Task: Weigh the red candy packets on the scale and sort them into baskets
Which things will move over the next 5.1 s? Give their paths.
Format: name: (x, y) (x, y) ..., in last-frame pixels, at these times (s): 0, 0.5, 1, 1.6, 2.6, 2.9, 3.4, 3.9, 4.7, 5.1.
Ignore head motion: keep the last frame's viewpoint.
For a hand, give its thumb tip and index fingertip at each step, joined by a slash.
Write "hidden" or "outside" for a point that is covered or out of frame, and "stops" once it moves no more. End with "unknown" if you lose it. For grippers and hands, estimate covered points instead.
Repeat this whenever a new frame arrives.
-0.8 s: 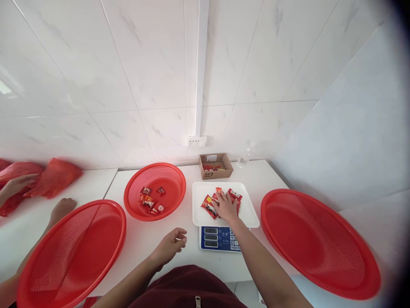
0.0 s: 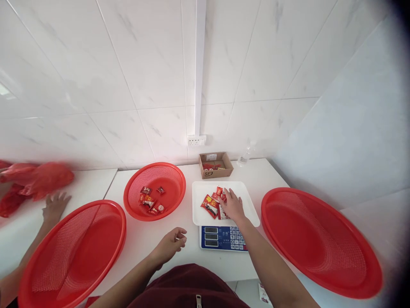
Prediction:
white candy packet with red characters: (224, 212) (224, 212) (224, 212) (224, 212) (224, 212) (224, 212) (224, 215) (220, 224) (225, 239) (220, 253)
left hand: (189, 239)/(188, 235) (189, 240)/(188, 236) (199, 258)/(197, 254) (195, 283)/(195, 280) (206, 280)/(205, 275) (238, 261)/(234, 257) (218, 251)/(215, 248) (219, 239)/(216, 232) (220, 225)/(218, 235) (224, 251)/(220, 256)
right hand: (220, 198)/(225, 189) (231, 205)/(232, 198) (224, 275)/(228, 292) outside outside (270, 298)/(269, 306) (231, 218)/(223, 207) (226, 223)/(220, 221) (230, 233)/(224, 240) (222, 247)/(216, 252)

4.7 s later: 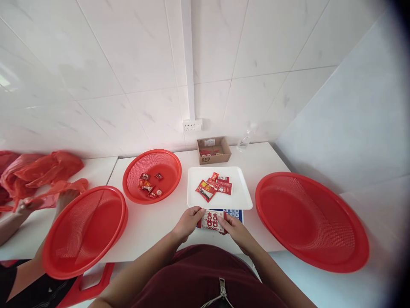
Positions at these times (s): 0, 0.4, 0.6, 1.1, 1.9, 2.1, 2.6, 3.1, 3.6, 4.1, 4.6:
white candy packet with red characters: (213, 221) (207, 233) (207, 231) (211, 225) (284, 198) stops
large red candy packet with white picture: (224, 187) (224, 187) (224, 187) (224, 187) (224, 188) (225, 188) (216, 221) (208, 230) (206, 237) (207, 235) (207, 232)
left hand: (208, 209)/(207, 217) (210, 231)/(208, 235) (209, 228)/(207, 234) (211, 224)/(208, 231) (201, 223)/(200, 222) (199, 223)/(198, 223) (207, 222)/(207, 221) (208, 228)/(209, 232) (210, 243)/(211, 247) (210, 241)/(213, 241) (209, 236)/(209, 236)
right hand: (217, 216)/(213, 221) (209, 228)/(205, 231) (209, 228)/(207, 232) (214, 223)/(216, 230) (232, 188)/(231, 183) (233, 187)/(232, 181) (225, 218)/(223, 217) (213, 228)/(210, 232) (207, 243)/(202, 243) (208, 240)/(203, 241) (211, 235)/(205, 238)

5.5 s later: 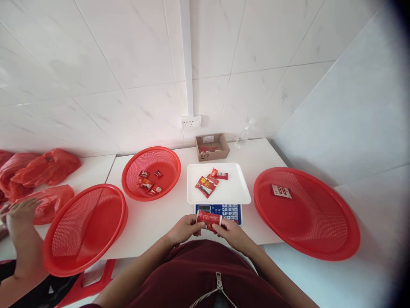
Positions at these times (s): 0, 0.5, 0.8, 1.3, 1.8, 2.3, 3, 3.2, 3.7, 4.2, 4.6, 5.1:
large red candy packet with white picture: (209, 221) (208, 220) (208, 220) (223, 210) (294, 199) (288, 205) stops
small dark red and white candy packet: (222, 175) (222, 175) (222, 175) (222, 175) (222, 175) (222, 175) (229, 184) (224, 181) (225, 181) (226, 185) (205, 219) (207, 224)
left hand: (207, 223)/(206, 228) (201, 215)/(205, 208) (203, 214)/(206, 219) (206, 219)/(203, 225) (204, 220)/(202, 223) (201, 220)/(200, 223) (200, 218)/(198, 220) (198, 219)/(196, 221) (198, 219)/(197, 220) (200, 217)/(198, 219) (205, 216)/(206, 226) (208, 221)/(211, 231)
right hand: (212, 223)/(211, 229) (216, 217)/(213, 217) (213, 219)/(212, 211) (227, 208)/(227, 217) (292, 199)/(284, 199) (225, 187)/(222, 178) (213, 189)/(210, 181) (215, 191)/(212, 183) (228, 188)/(224, 182) (230, 191)/(225, 188) (210, 225)/(205, 224) (208, 220)/(214, 230)

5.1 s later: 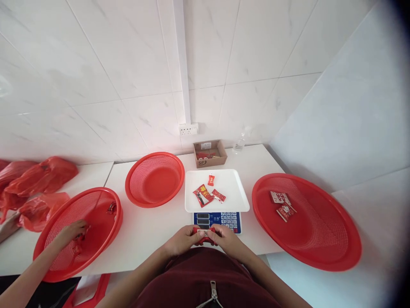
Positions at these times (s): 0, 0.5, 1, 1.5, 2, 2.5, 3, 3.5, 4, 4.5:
right hand: (206, 230)/(212, 240) (205, 232)/(208, 245) (205, 233)/(209, 248) (205, 232)/(210, 246) (204, 231)/(206, 245) stops

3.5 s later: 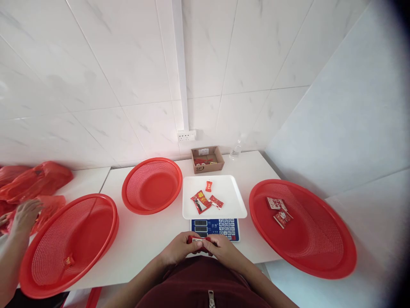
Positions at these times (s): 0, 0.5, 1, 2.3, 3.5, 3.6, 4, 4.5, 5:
white candy packet with red characters: (277, 204) (277, 204) (277, 204) (277, 204) (277, 203) (277, 203) (272, 198) (210, 240) (187, 225)
large red candy packet with white picture: (283, 218) (283, 218) (283, 218) (283, 218) (277, 211) (277, 211) (276, 208) (219, 239) (195, 230)
small dark red and white candy packet: (199, 243) (199, 242) (199, 241) (213, 236) (225, 235) (226, 236) (220, 227) (200, 245) (187, 247)
left hand: (204, 242)/(204, 245) (203, 242)/(203, 245) (203, 240)/(203, 244) (218, 234)/(214, 237) (230, 233)/(225, 237) (230, 235)/(225, 238) (222, 226)/(220, 230) (211, 234)/(209, 232) (195, 226)/(197, 221)
right hand: (201, 239)/(203, 253) (201, 238)/(203, 252) (200, 237)/(203, 251) (248, 211)/(248, 221) unknown

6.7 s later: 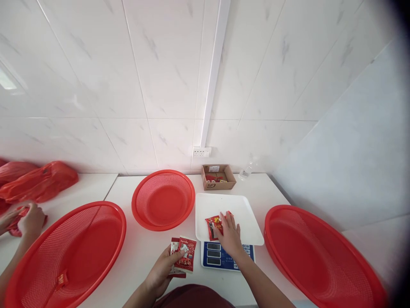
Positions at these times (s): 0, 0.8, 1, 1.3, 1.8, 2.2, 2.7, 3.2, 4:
white candy packet with red characters: (176, 249) (171, 251) (170, 251) (168, 251) (160, 254) (158, 256) (176, 260) (194, 261) (217, 251)
large red candy packet with white picture: (186, 254) (181, 258) (180, 258) (178, 258) (169, 262) (167, 264) (186, 271) (200, 274) (228, 269)
small dark red and white candy packet: (179, 275) (173, 280) (172, 279) (169, 280) (159, 284) (156, 285) (172, 289) hidden hidden
red and yellow candy packet: (215, 228) (217, 214) stops
small red candy packet with white end: hidden hidden hidden (224, 225) (237, 225) (228, 229) stops
left hand: (186, 248)/(186, 248) (182, 253)/(182, 252) (181, 252)/(181, 252) (178, 254)/(179, 253) (170, 258)/(172, 257) (167, 260)/(170, 259) (187, 268)/(190, 263) (206, 272)/(208, 267) (233, 259)/(232, 254)
right hand: (216, 226)/(220, 214) (219, 215)/(224, 207) (218, 219)/(221, 209) (221, 227)/(221, 215) (233, 226)/(233, 220) (226, 230)/(227, 222) (188, 267)/(192, 277) (201, 267)/(205, 280) (232, 257)/(236, 274)

